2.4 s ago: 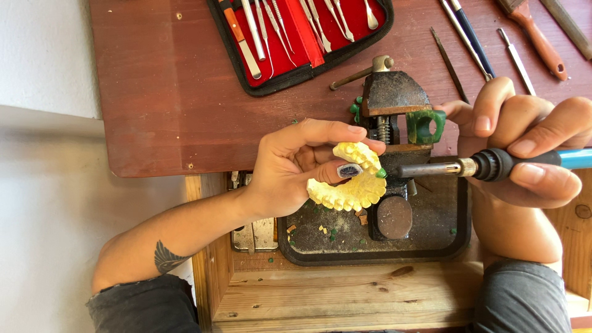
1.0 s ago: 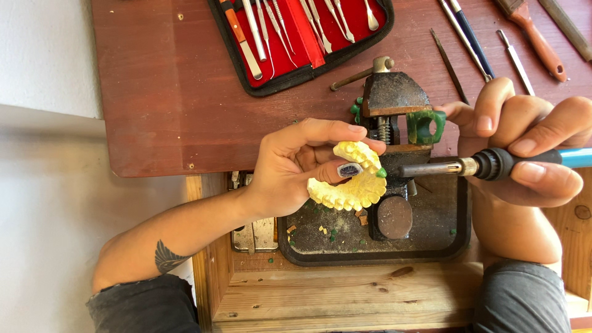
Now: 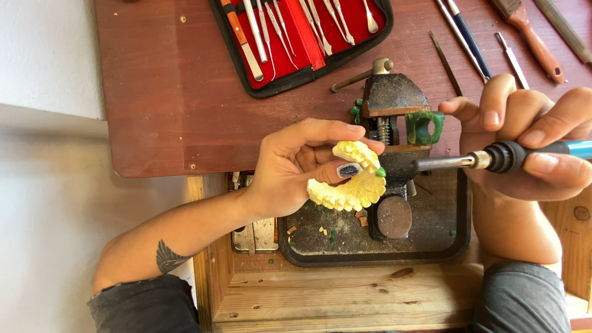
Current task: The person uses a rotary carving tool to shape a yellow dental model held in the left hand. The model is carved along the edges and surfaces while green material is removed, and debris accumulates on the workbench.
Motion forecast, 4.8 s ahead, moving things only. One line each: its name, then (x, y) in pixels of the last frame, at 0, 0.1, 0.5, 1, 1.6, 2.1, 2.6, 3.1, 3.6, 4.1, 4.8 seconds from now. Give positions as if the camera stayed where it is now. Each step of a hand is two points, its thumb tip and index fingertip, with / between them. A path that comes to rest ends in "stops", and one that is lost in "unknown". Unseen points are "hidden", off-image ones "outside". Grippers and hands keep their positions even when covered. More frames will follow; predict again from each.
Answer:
yellow dental model: (363, 185) (364, 186) (373, 203) (377, 204) (360, 192) (355, 186) (360, 182) (359, 183) (359, 182) (366, 186) (372, 185)
blue-handled pen tool with metal tip: (505, 156) (510, 154) (514, 156) (508, 161) (540, 123) (533, 121) (532, 122) (532, 122) (534, 123) (502, 173) (494, 171)
left hand: (344, 172)/(357, 135) (345, 175)/(355, 136) (348, 195)/(349, 161) (345, 201)/(350, 181) (341, 178)/(351, 135) (342, 173)/(353, 130) (343, 171)/(356, 124) (341, 172)/(355, 127) (344, 171)/(357, 124) (350, 175)/(352, 131) (351, 176)/(355, 132)
right hand: (537, 163)/(540, 143) (542, 159)/(545, 142) (548, 158)/(544, 140) (540, 165)/(540, 145) (570, 120)/(569, 107) (564, 120)/(561, 102) (563, 119)/(560, 103) (564, 120)/(561, 104) (567, 121)/(563, 105) (532, 187)/(534, 166) (524, 186)/(530, 166)

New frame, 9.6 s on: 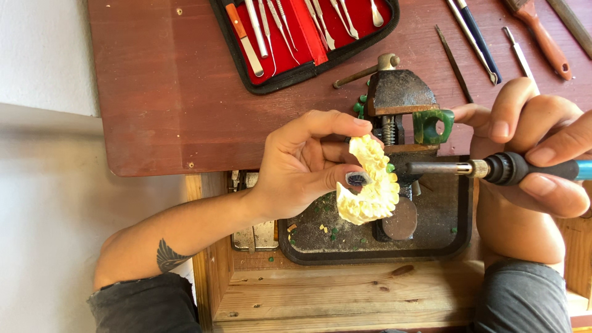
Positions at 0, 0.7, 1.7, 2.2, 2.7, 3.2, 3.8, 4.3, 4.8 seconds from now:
blue-handled pen tool with metal tip: (505, 168) (540, 151) (544, 123) (543, 122) (515, 167) (506, 171) (500, 172) stops
left hand: (356, 175)/(360, 129) (353, 172)/(361, 127) (355, 172)/(364, 128) (351, 173)/(363, 126) (356, 177)/(363, 134) (355, 166)/(365, 125) (356, 164)/(373, 122) stops
right hand: (534, 182)/(542, 165) (572, 156)/(567, 147) (578, 117)/(572, 109) (575, 116)/(572, 105) (550, 177)/(548, 161) (541, 183)/(542, 164) (530, 185)/(538, 165) stops

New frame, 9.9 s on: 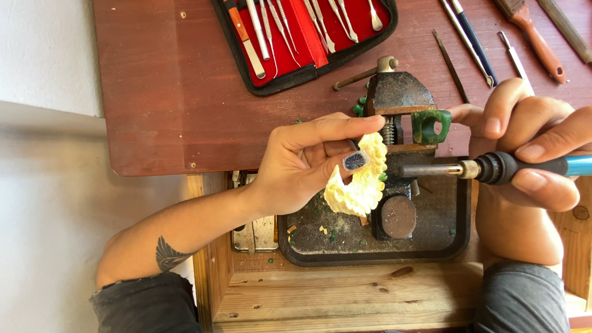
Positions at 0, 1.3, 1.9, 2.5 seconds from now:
blue-handled pen tool with metal tip: (496, 168) (497, 168) (497, 166) (548, 127)
left hand: (345, 162)/(370, 124) (345, 162)/(371, 124) (342, 162)/(370, 125) (346, 178)/(356, 123)
right hand: (527, 176)/(529, 160) (529, 177)/(532, 160) (528, 174)/(530, 159) (577, 124)/(575, 112)

